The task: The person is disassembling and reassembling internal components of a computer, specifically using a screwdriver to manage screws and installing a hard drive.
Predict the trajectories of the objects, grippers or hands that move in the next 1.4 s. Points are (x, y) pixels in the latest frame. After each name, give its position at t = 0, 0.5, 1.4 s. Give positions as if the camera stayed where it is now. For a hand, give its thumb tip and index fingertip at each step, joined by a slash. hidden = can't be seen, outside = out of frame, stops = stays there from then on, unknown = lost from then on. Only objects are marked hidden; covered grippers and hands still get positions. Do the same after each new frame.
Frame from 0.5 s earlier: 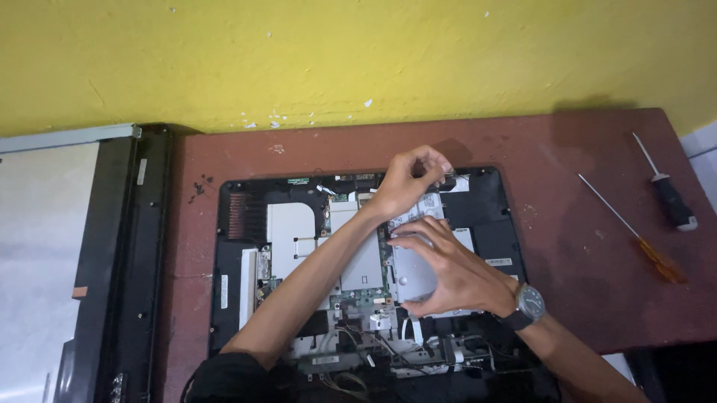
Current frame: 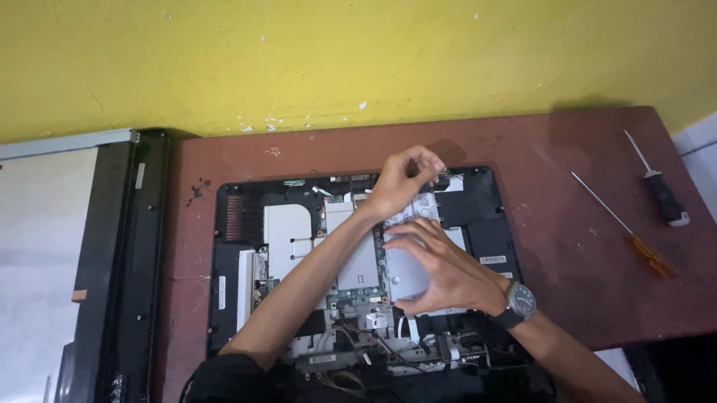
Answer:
orange-handled screwdriver: (632, 234) (632, 234) (550, 343)
left hand: (441, 167)/(443, 166) (419, 161)/(424, 162) (394, 307)/(386, 293)
right hand: (396, 306)/(383, 250) (575, 227)/(575, 207) (575, 350)/(559, 335)

